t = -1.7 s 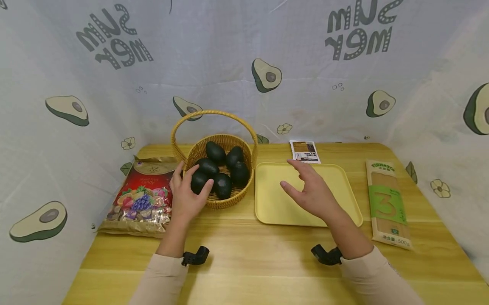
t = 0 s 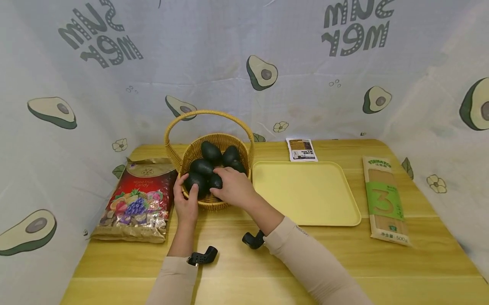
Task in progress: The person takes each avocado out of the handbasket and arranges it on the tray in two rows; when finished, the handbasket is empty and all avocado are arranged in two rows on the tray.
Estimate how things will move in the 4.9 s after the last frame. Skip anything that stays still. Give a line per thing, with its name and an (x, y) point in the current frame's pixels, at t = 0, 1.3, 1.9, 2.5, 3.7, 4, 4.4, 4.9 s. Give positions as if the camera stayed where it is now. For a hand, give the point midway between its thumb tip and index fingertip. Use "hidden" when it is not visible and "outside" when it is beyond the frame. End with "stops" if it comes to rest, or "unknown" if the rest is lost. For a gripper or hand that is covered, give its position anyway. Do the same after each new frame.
dark green avocado: (217, 182) (215, 182) (222, 175) (247, 178) (260, 167) (261, 167) (260, 167) (257, 168)
right hand: (221, 181) (219, 179) (228, 175) (256, 177) (269, 164) (268, 164) (268, 163) (273, 156)

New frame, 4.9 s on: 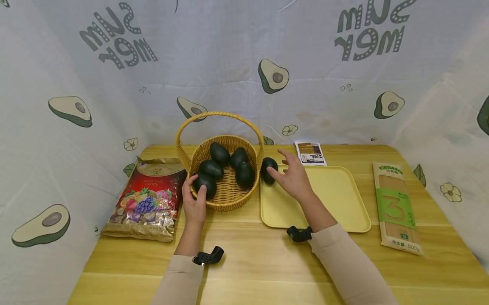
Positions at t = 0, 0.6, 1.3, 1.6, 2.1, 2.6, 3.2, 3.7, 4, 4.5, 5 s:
dark green avocado: (245, 175) (245, 175) (237, 171) (227, 178) (225, 179) (223, 179) (235, 180) (266, 177) (286, 177) (305, 173) (307, 173)
right hand: (282, 159) (262, 166) (238, 169) (235, 173) (232, 180) (230, 179) (241, 181) (272, 179) (292, 176) (314, 170) (315, 165)

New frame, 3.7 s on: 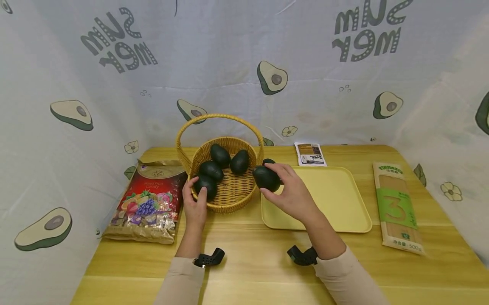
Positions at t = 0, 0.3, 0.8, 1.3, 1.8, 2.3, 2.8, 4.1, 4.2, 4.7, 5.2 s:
dark green avocado: (266, 178) (286, 177) (305, 174) (307, 173) stops
right hand: (272, 179) (292, 177) (314, 170) (315, 165) (315, 169) (315, 169) (319, 169) (301, 154) (288, 157) (232, 176) (211, 180)

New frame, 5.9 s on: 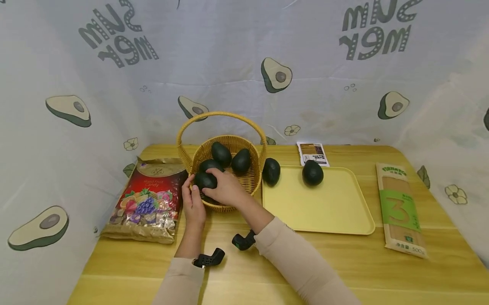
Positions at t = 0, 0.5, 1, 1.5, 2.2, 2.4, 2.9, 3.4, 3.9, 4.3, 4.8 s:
dark green avocado: (206, 181) (221, 178) (241, 177) (280, 174) (342, 162) (347, 165) (350, 175) stops
right hand: (212, 180) (226, 176) (248, 178) (288, 172) (356, 159) (362, 162) (365, 172) (363, 172) (362, 174) (366, 175) (373, 163)

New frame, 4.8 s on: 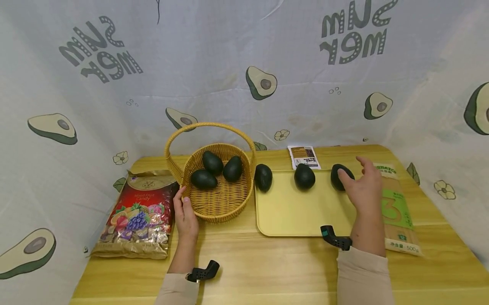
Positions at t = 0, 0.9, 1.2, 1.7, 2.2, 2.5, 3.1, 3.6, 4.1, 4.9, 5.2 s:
dark green avocado: (204, 179) (204, 179) (204, 179) (204, 179) (200, 178) (199, 179) (200, 178) (207, 172) (221, 174) (254, 187) (261, 194)
right hand: (360, 163) (259, 179) (235, 185) (215, 181) (205, 179) (205, 178) (206, 176) (213, 170) (229, 174) (262, 184) (269, 190)

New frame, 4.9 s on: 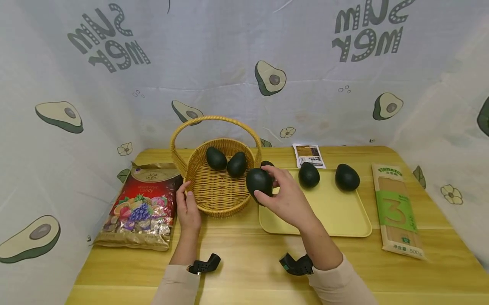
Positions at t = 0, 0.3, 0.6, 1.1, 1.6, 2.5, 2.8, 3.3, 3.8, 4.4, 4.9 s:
dark green avocado: (259, 185) (265, 192) (267, 205) (268, 215) (269, 215) (270, 213) (263, 210) stops
dark green avocado: (216, 158) (216, 158) (216, 158) (216, 158) (216, 158) (216, 158) (216, 158) (216, 158) (216, 158) (209, 158) (203, 162)
right hand: (267, 182) (273, 188) (274, 200) (276, 209) (278, 208) (278, 204) (278, 194) (242, 179) (222, 162) (213, 158) (210, 161)

